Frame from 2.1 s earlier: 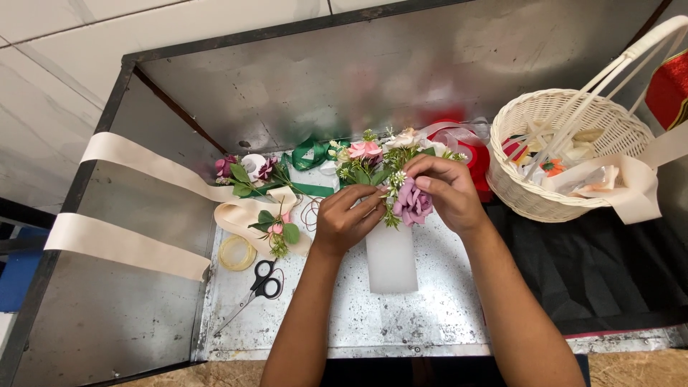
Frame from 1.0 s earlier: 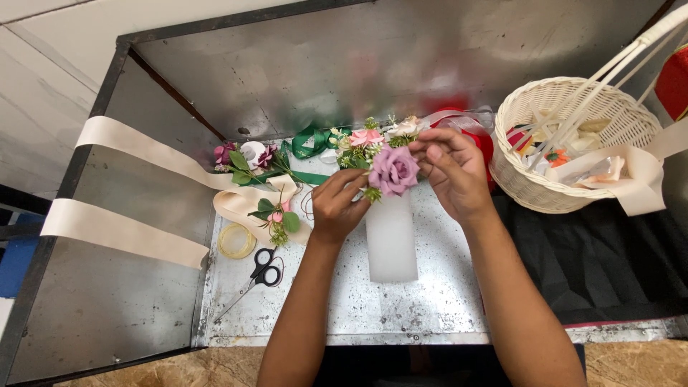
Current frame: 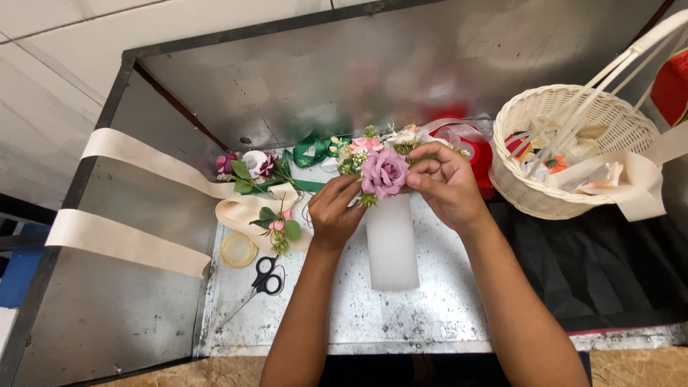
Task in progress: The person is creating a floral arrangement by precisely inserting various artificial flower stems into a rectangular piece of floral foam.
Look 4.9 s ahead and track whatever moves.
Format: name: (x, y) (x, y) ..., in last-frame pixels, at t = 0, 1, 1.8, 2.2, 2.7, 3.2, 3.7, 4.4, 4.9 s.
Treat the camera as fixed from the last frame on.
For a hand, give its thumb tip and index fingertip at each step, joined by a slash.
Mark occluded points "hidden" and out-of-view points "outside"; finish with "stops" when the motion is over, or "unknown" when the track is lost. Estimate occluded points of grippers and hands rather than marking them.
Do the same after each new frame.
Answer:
purple artificial rose stem: (383, 174) (383, 177) (392, 177) (392, 178) (402, 186) (405, 192) (408, 192) (394, 179) (402, 182)
left hand: (372, 185)/(365, 184) (371, 186)/(364, 185) (376, 188)/(372, 187) (377, 190)/(372, 188) (381, 191)/(382, 187) (383, 195)/(384, 191) (383, 195)/(385, 192) (374, 192)/(372, 189) (377, 191)/(380, 187)
right hand: (407, 177)/(410, 154) (419, 165)/(410, 149) (420, 164)/(409, 159) (422, 163)/(412, 156) (424, 165)/(411, 158) (419, 172)/(420, 159) (417, 170)/(419, 153) (421, 155)/(415, 148) (424, 158)/(416, 146)

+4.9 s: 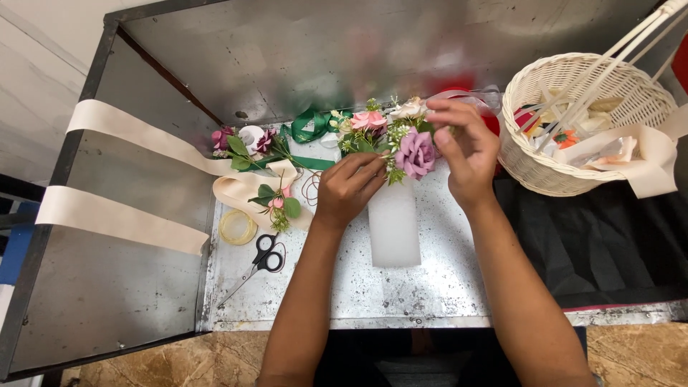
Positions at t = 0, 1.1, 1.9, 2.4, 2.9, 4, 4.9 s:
purple artificial rose stem: (411, 154) (369, 144) (353, 121) (362, 108) (386, 124) (402, 122) (420, 133)
left hand: (384, 163)/(388, 159) (372, 157)/(367, 160) (373, 155)/(373, 150) (379, 157)/(376, 147) (397, 177)/(394, 165) (401, 178)/(395, 165) (405, 187)/(403, 176)
right hand: (437, 126)/(428, 114) (415, 139)/(408, 133) (381, 185)/(374, 173) (395, 146)/(394, 136) (388, 165)/(387, 152) (405, 146)/(408, 134) (420, 135)/(419, 127)

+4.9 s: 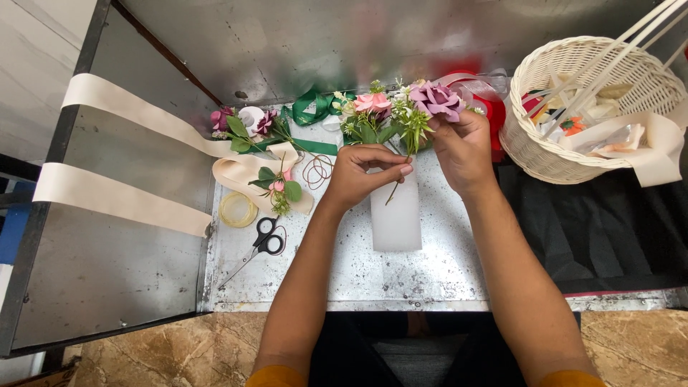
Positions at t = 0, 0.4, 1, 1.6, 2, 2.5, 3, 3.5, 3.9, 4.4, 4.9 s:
purple artificial rose stem: (426, 115) (425, 114) (426, 115) (420, 114) (416, 113) (392, 100) (364, 138) (408, 101) (383, 128) (382, 135) (381, 140)
left hand: (409, 171)/(407, 159) (409, 171)/(407, 159) (410, 175)/(410, 162) (406, 173)/(407, 160) (406, 171)/(404, 156) (398, 152)/(390, 138) (316, 123)/(316, 120) (392, 164)/(387, 140) (390, 160)/(388, 152) (375, 147)/(373, 139) (375, 148)/(373, 137)
right hand: (425, 117)/(425, 109) (423, 116)/(423, 105) (426, 119)/(426, 109) (432, 112)/(431, 105) (501, 90)/(442, 81) (390, 142)/(388, 133) (388, 179)/(382, 175) (390, 143)/(391, 134) (388, 150)/(389, 147) (388, 152)/(398, 149) (383, 152)/(385, 150)

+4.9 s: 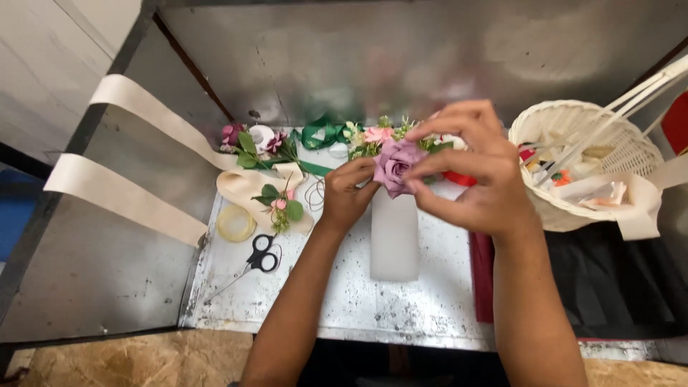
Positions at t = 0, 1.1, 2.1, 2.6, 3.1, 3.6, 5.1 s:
purple artificial rose stem: (398, 168) (403, 166) (407, 164) (407, 161) (402, 167) (401, 175) (423, 202)
left hand: (386, 176)/(385, 166) (384, 172)/(383, 168) (384, 165)/(385, 157) (381, 163)/(382, 155) (387, 169)/(386, 163) (388, 171)/(378, 184) (411, 203)/(409, 186)
right hand: (405, 177)/(408, 176) (423, 171)/(414, 171) (425, 160)/(429, 163) (425, 155)/(424, 158) (413, 169)/(420, 163) (405, 179)/(417, 171) (410, 203)/(416, 198)

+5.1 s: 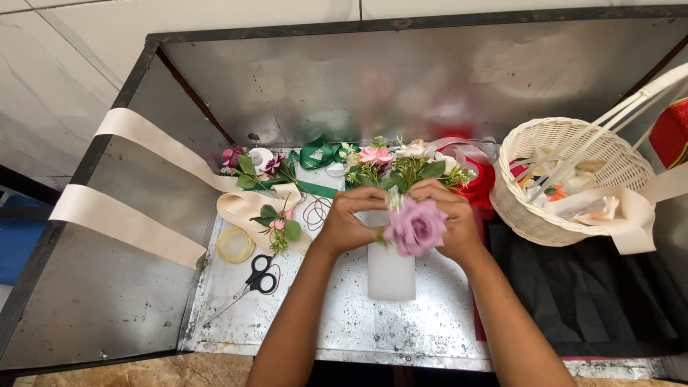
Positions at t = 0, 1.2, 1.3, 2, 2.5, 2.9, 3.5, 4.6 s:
purple artificial rose stem: (414, 223) (411, 218) (411, 218) (409, 215) stops
left hand: (402, 224)/(400, 208) (412, 230)/(408, 218) (415, 234)/(410, 216) (414, 239)/(401, 211) (410, 235)/(400, 215) (411, 231)/(401, 217) (416, 233)/(405, 213) (412, 227)/(402, 215)
right hand: (402, 224)/(408, 219) (408, 206)/(408, 200) (409, 206)/(409, 200) (407, 203)/(406, 198) (407, 199)/(404, 196) (407, 200)/(405, 195) (411, 197)/(406, 193) (411, 195)/(408, 192)

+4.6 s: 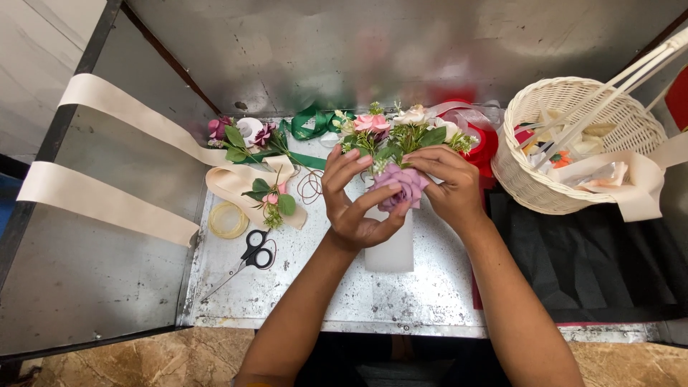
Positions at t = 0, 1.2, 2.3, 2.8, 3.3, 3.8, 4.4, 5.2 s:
purple artificial rose stem: (400, 186) (401, 180) (438, 112) (435, 106) (471, 96) (468, 104) (476, 98) (469, 99)
white foam block with flowers: (389, 229) (389, 229) (389, 229) (392, 233) (387, 220) (382, 202) stops
left hand: (409, 202)/(398, 189) (400, 202)/(389, 185) (381, 209)/(357, 207) (387, 213)/(373, 196) (373, 204)/(371, 170) (369, 194)/(361, 153) stops
right hand: (408, 167)/(405, 163) (412, 161)/(409, 159) (418, 156)/(421, 148) (411, 160)/(420, 140) (431, 156)/(437, 139) (431, 164)/(434, 143) (434, 162)/(434, 149) (429, 162)/(432, 152)

